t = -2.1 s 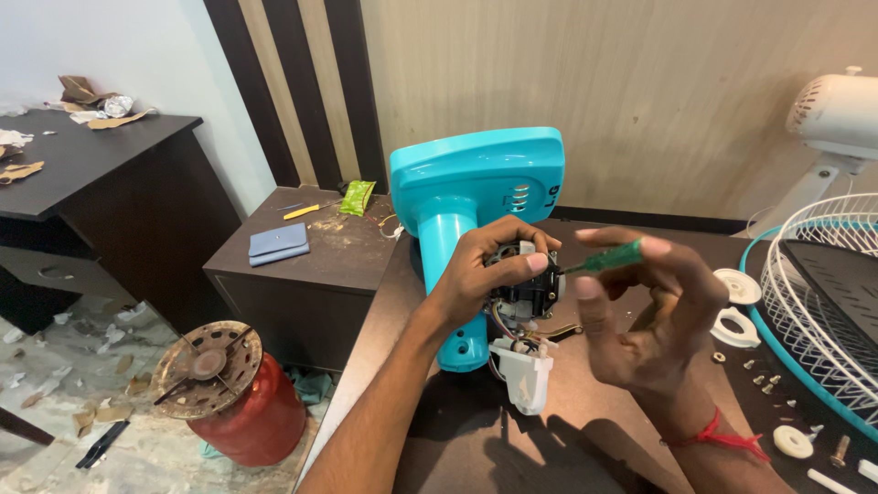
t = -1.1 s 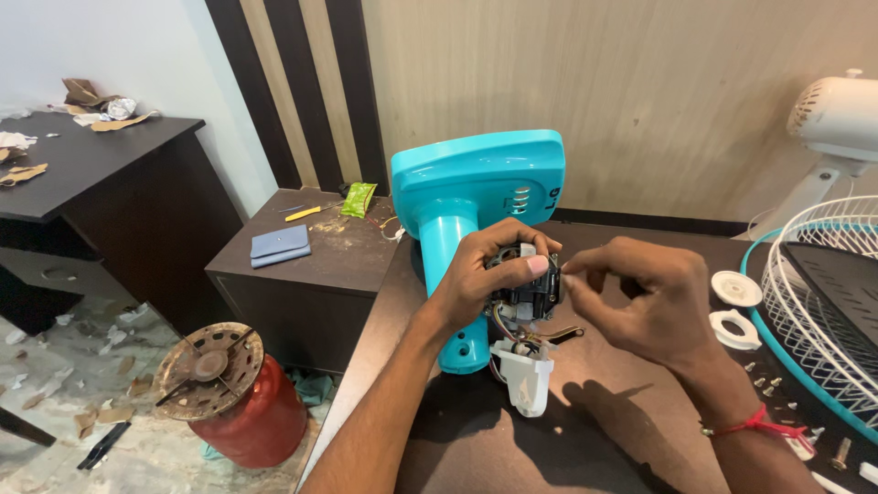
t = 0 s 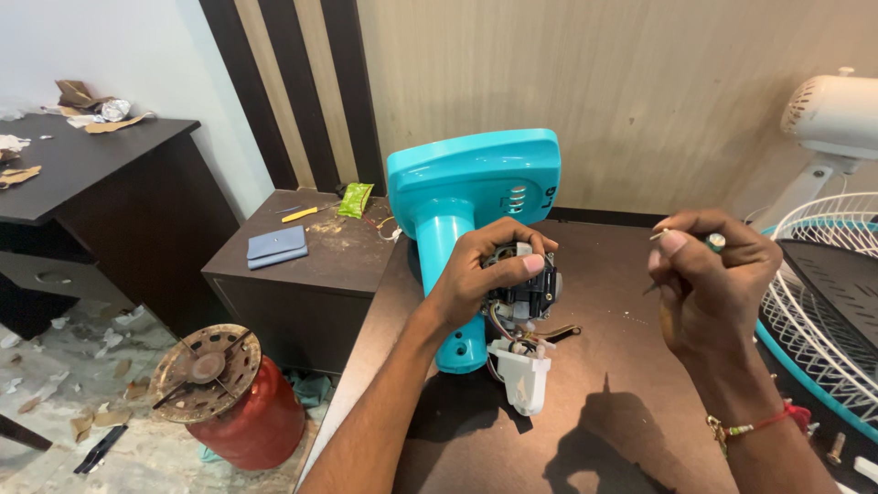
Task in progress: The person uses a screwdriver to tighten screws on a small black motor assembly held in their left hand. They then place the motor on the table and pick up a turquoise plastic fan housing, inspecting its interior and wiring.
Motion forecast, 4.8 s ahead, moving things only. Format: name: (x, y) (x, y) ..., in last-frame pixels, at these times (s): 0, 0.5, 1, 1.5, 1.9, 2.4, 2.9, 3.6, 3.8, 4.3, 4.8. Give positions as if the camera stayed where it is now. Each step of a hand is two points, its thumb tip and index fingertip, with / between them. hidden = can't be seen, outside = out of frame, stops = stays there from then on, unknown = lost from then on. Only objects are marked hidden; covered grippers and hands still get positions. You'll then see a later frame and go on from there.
green-handled screwdriver: (693, 257) (727, 255) (783, 365) outside outside outside outside (740, 322) (674, 271) (628, 320) (628, 339)
small metal screw: (658, 235) (663, 229) (704, 325) (847, 453) outside outside outside hidden hidden hidden hidden
right hand: (671, 234)/(661, 236) (685, 224)/(686, 241) (715, 348)/(721, 327) (866, 471)/(877, 458) outside outside/(859, 479) outside (696, 323)/(708, 297) (642, 270)/(652, 246) (598, 312)/(613, 292) (589, 326)/(609, 311)

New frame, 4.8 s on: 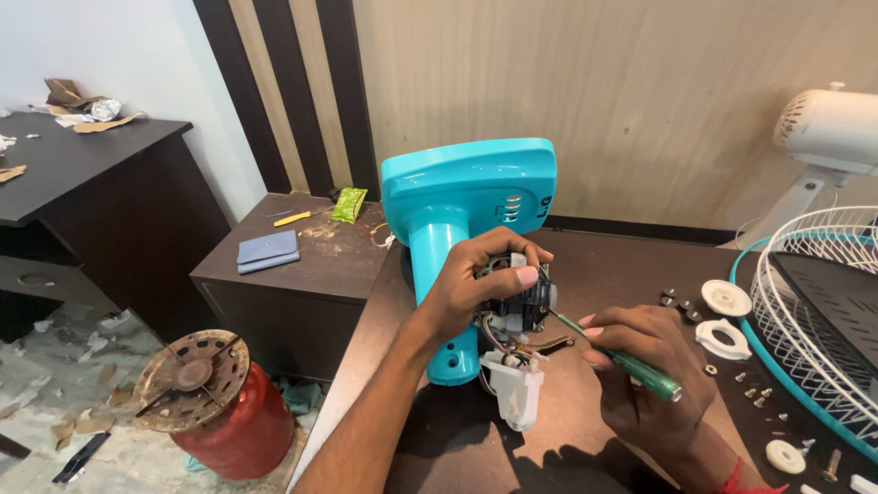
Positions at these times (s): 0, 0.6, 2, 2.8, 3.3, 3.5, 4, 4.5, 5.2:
green-handled screwdriver: (620, 357) (615, 356) (595, 311) (574, 315) (586, 313) (585, 314) hidden hidden hidden
left hand: (526, 275)/(536, 269) (528, 277)/(538, 272) (541, 266)/(538, 269) stops
right hand: (580, 342)/(601, 328) (572, 341)/(591, 329) (629, 289)/(624, 319) (629, 289)/(599, 339) (651, 294)/(618, 334) (640, 296)/(615, 336) (599, 296)/(604, 340) (581, 313)/(593, 342) (636, 279)/(594, 337)

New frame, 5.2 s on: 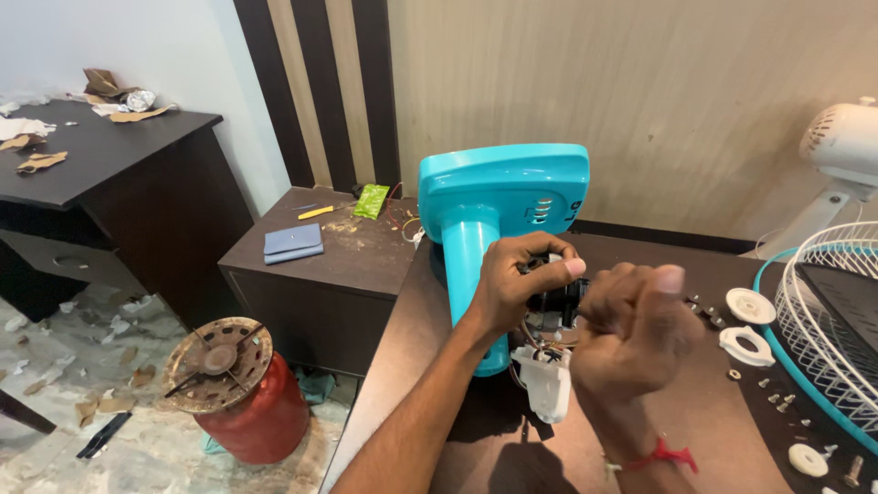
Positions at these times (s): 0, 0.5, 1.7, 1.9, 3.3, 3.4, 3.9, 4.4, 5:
green-handled screwdriver: hidden hidden (631, 308) (626, 315) (612, 316) (615, 316) (634, 324) (617, 312) (620, 320)
right hand: (679, 278)/(631, 331) (661, 274)/(648, 332) (697, 311)/(632, 309) (701, 303)/(638, 334) (593, 319)/(605, 344) (642, 328)/(609, 338) (695, 322)/(630, 337) (660, 295)/(618, 330) (659, 299)/(628, 334)

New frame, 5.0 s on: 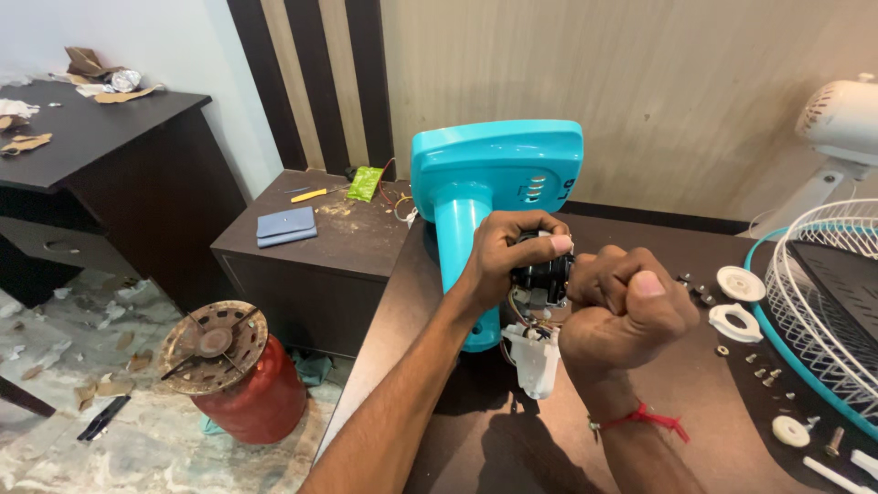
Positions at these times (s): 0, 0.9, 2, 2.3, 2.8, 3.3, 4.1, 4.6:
green-handled screwdriver: (609, 295) (626, 279) (628, 285) (627, 285) (618, 288) (624, 289) (616, 284) (613, 272)
right hand: (649, 273)/(617, 308) (700, 257)/(660, 295) (697, 255)/(681, 300) (698, 255)/(681, 296) (669, 267)/(647, 314) (685, 270)/(662, 311) (656, 269)/(624, 304) (641, 256)/(632, 273)

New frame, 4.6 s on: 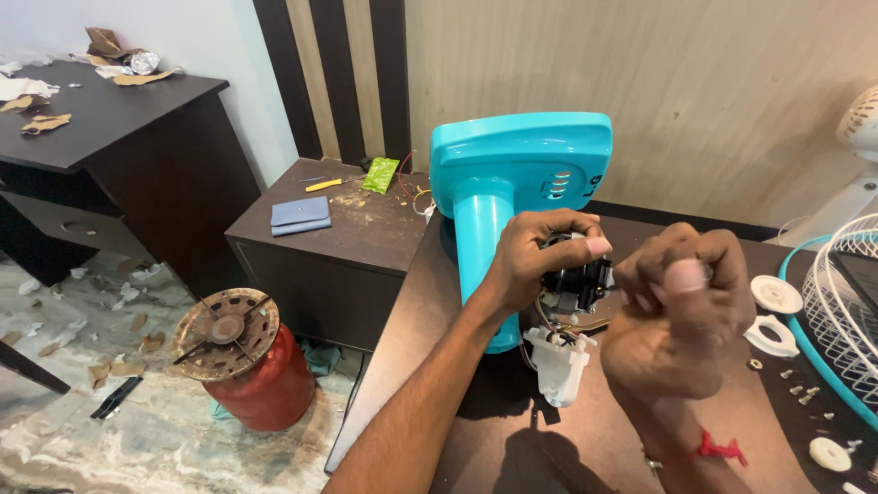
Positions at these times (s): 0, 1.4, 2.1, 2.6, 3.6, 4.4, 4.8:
green-handled screwdriver: (658, 279) hidden (657, 292) (663, 301) (652, 302) hidden hidden
right hand: (691, 263)/(679, 281) (651, 255)/(660, 304) (753, 281)/(689, 302) (772, 292)/(706, 319) (737, 303)/(683, 320) (652, 292)/(631, 319) (689, 281)/(669, 319)

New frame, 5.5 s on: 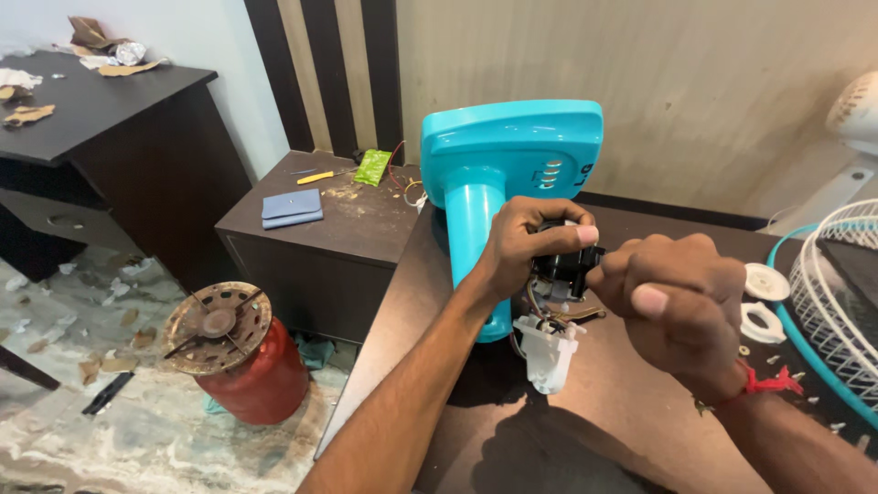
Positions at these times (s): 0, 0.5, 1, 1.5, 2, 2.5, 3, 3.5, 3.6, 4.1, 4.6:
green-handled screwdriver: hidden (638, 291) (663, 274) (666, 278) (653, 272) (656, 321) (652, 301) (644, 287) (642, 285) (729, 221) (666, 250)
left hand: (587, 232)/(591, 240) (600, 236)/(597, 242) (592, 238)/(592, 243) (590, 238)/(589, 245) (587, 238)/(588, 243) (586, 237)/(587, 244) (588, 236)/(588, 243) (582, 234)/(586, 241) (581, 233)/(585, 242) (573, 235)/(584, 242) (560, 221)/(585, 239)
right hand: (648, 296)/(668, 306) (659, 275)/(646, 296) (643, 279)/(674, 243) (661, 265)/(663, 252) (622, 268)/(640, 246) (618, 288)/(611, 286) (660, 298)/(635, 321) (669, 285)/(664, 330) (669, 277)/(675, 319) (825, 198)/(775, 219) (599, 280)/(611, 234)

